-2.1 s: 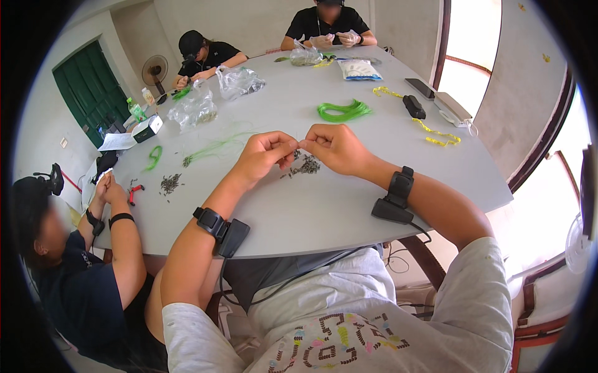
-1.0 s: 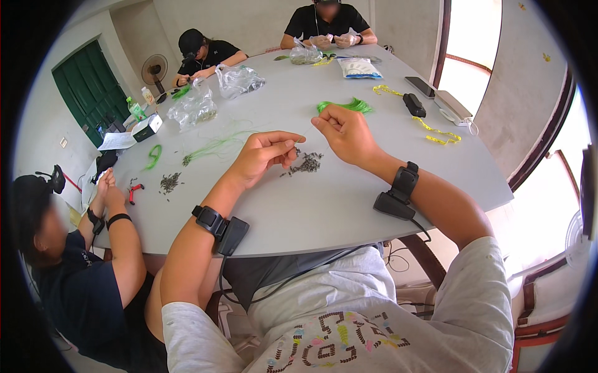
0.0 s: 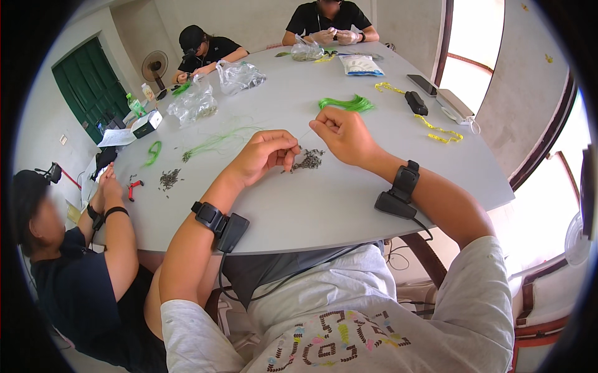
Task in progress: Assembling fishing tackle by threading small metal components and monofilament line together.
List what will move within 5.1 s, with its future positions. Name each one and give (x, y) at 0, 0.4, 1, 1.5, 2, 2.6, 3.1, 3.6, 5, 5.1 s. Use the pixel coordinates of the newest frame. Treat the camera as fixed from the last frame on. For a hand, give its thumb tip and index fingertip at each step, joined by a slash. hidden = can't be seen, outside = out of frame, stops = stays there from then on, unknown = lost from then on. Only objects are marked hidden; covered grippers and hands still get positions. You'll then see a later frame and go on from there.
thin green fishing line strand: (304, 135) (308, 137) (311, 132) (310, 134) (312, 133) (311, 135) (309, 138) (310, 134) (299, 158) (300, 158)
left hand: (292, 138)/(296, 151) (296, 141)/(300, 152) (292, 137)/(299, 148) (289, 142)/(297, 152) (295, 147)/(297, 157) (293, 149)/(299, 159) (290, 152)/(294, 161) (291, 150)/(294, 159) (290, 157)/(288, 162) (290, 157)/(288, 163)
right hand: (314, 125)/(323, 132) (318, 106)/(320, 119) (320, 107)/(324, 118) (321, 102)/(324, 115) (322, 100)/(323, 113) (318, 107)/(320, 120) (311, 112)/(315, 123) (321, 102)/(323, 114) (311, 157)/(335, 158) (312, 157)/(336, 158)

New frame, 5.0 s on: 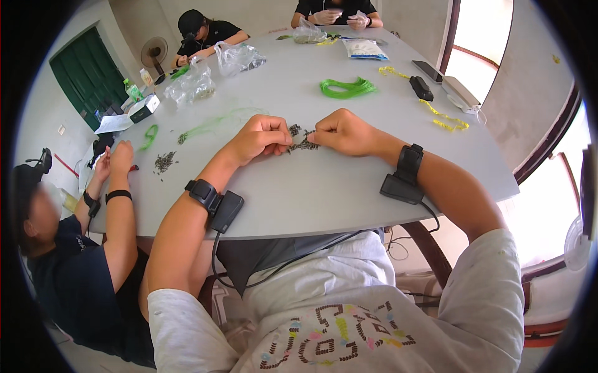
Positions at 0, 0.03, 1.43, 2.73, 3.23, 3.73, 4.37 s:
thin green fishing line strand: (299, 139) (300, 140) (305, 135) (306, 140) (305, 130) stops
left hand: (289, 138)/(286, 144) (289, 138)/(287, 144) (293, 135)/(294, 152) (293, 145)/(298, 154) (289, 134)/(288, 145) (281, 128)/(289, 135) (285, 128)/(284, 137)
right hand: (311, 139)/(337, 140) (312, 138)/(337, 140) (315, 131)/(341, 135) (313, 136)/(337, 142) (318, 126)/(341, 131) stops

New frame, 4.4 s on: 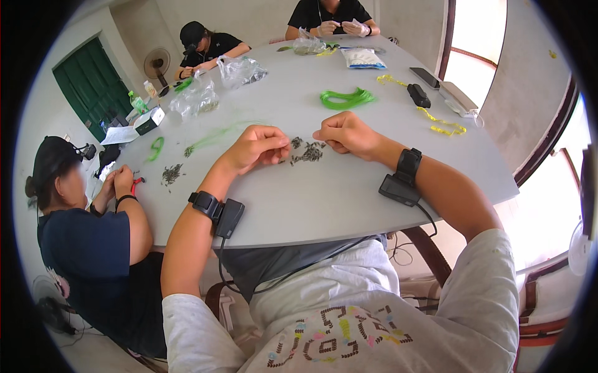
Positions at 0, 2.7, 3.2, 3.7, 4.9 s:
left hand: (285, 141)/(284, 149) (280, 157)/(279, 155) (258, 123)/(256, 120) (152, 260)/(142, 260) (179, 247)/(174, 247)

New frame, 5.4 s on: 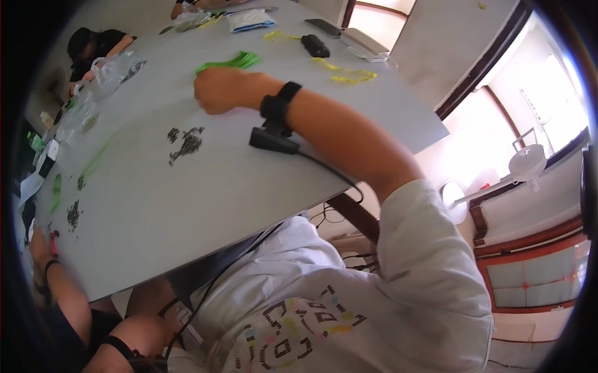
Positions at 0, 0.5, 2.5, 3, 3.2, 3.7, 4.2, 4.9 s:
thin green fishing line strand: hidden (248, 112) (251, 105) (223, 104) (211, 104) (179, 106) (188, 116) (194, 103)
left hand: (102, 319)/(100, 325) (105, 344)/(105, 353) unknown
right hand: (206, 99)/(208, 99) (287, 119)/(275, 115) (261, 92)/(260, 95) (295, 231)/(282, 195) (305, 216)/(299, 212) (187, 91)/(188, 95) (190, 103)/(192, 104) (220, 81)/(220, 80)

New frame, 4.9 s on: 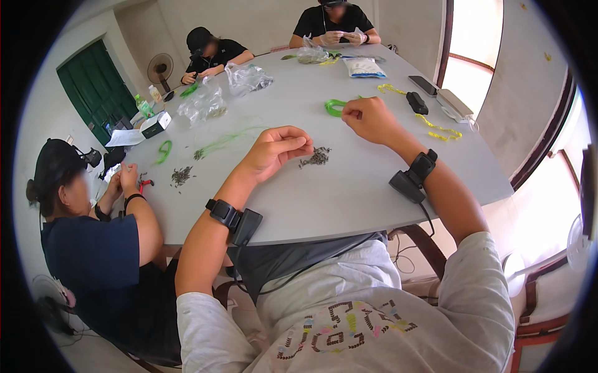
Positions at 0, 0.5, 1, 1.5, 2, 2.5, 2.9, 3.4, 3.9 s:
thin green fishing line strand: (327, 129) (321, 145) (318, 142) (319, 133) (318, 139) (316, 146) (310, 147) (311, 146) (316, 137)
right hand: (347, 117)/(346, 117) (326, 147)/(316, 129) (324, 136)/(324, 135) (328, 127)/(329, 127) (325, 130)/(327, 130) (320, 141)/(321, 141) (320, 149)/(315, 146) (316, 144)/(316, 144) (324, 127)/(324, 129)

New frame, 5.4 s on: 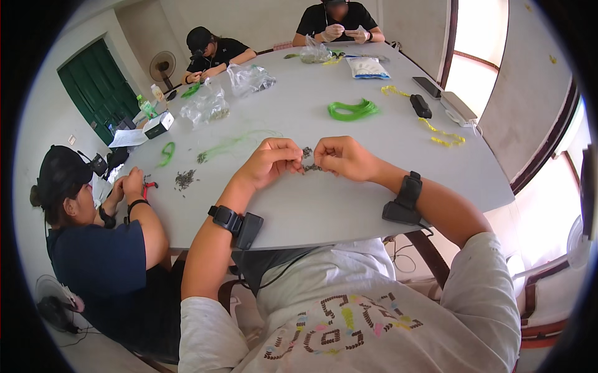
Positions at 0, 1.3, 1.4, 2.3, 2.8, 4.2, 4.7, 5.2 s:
thin green fishing line strand: (308, 161) (312, 153) (312, 153) (307, 161) (311, 155) (311, 144) stops
left hand: (297, 151)/(298, 157) (305, 151)/(297, 168) (306, 152)/(296, 168) (308, 162)/(299, 175) (304, 148)/(295, 168) (295, 126)/(317, 153) (277, 117)/(315, 147) (269, 112)/(311, 148)
right hand: (320, 162)/(318, 164) (321, 151)/(321, 159) (321, 151)/(321, 159) (315, 162)/(313, 168) (317, 155)/(317, 163) (319, 139)/(322, 146) (317, 142)/(320, 148) (313, 149)/(317, 156)

